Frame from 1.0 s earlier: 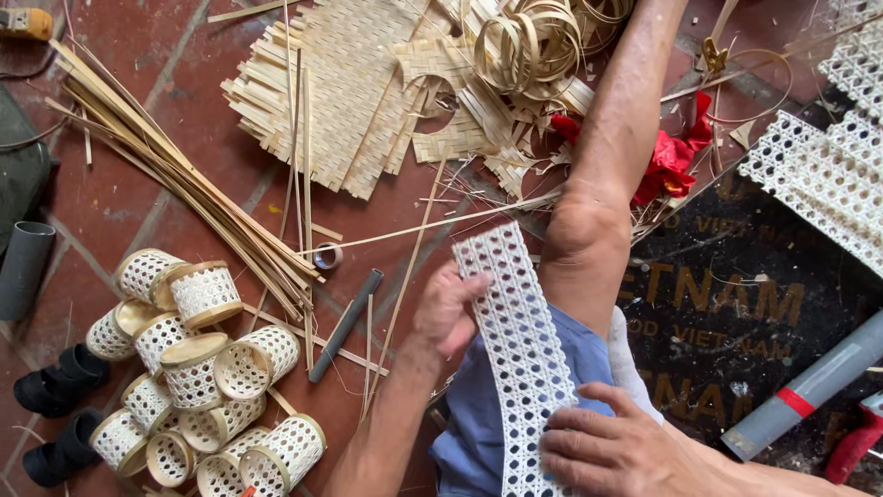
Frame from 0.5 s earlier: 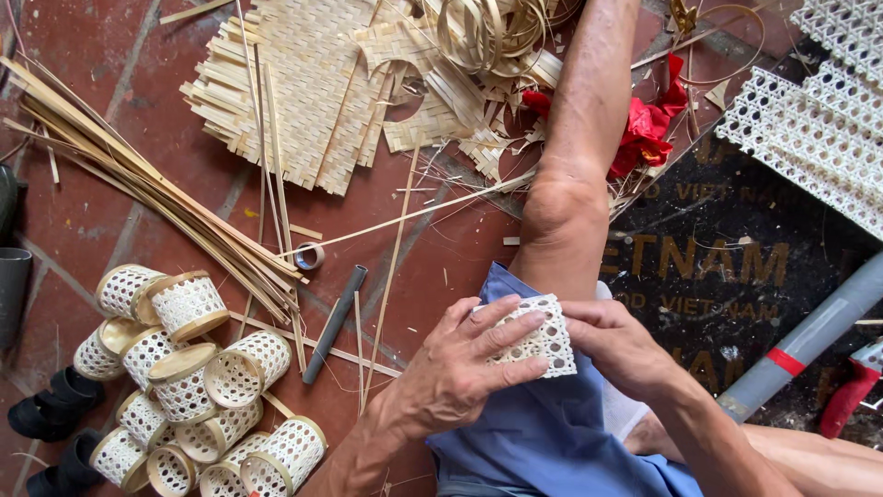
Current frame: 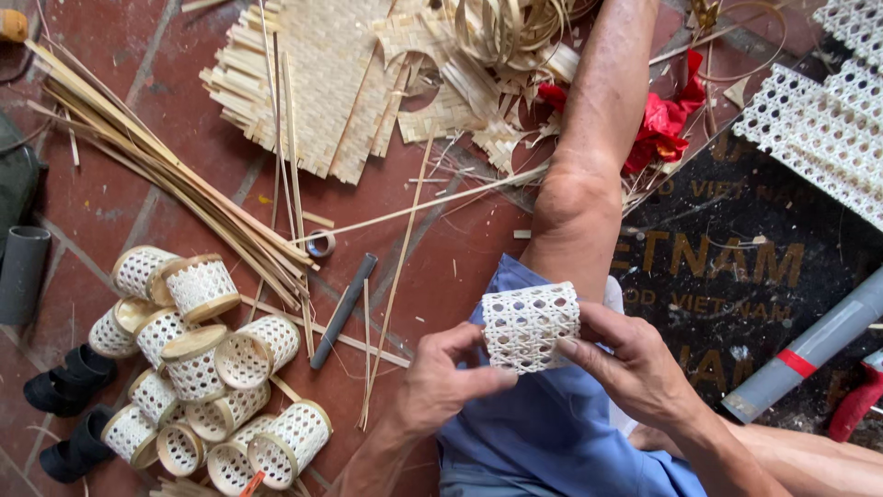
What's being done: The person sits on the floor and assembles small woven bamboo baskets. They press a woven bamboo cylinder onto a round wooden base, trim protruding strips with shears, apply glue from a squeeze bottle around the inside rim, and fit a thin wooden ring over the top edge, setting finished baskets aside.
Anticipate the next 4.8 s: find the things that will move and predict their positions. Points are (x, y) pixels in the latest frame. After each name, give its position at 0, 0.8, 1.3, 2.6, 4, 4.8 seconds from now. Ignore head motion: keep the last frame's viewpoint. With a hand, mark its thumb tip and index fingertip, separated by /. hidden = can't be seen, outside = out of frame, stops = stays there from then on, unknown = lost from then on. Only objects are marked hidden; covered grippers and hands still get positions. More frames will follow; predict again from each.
white woven bamboo mesh piece: (530, 327) (545, 350) (533, 317) (547, 310) (499, 302) (526, 339)
thin bamboo ring: hidden hidden hidden hidden (722, 186) (663, 318)
left hand: (503, 372)/(504, 328) (515, 383)/(521, 369) (510, 361)/(514, 346) (540, 321)/(527, 267) (523, 337)/(471, 264) (550, 374)/(506, 297)
right hand: (564, 348)/(552, 316) (585, 385)/(569, 367) (569, 360)/(566, 341) (546, 287)/(540, 296) (702, 231)/(706, 229) (718, 334)/(705, 315)

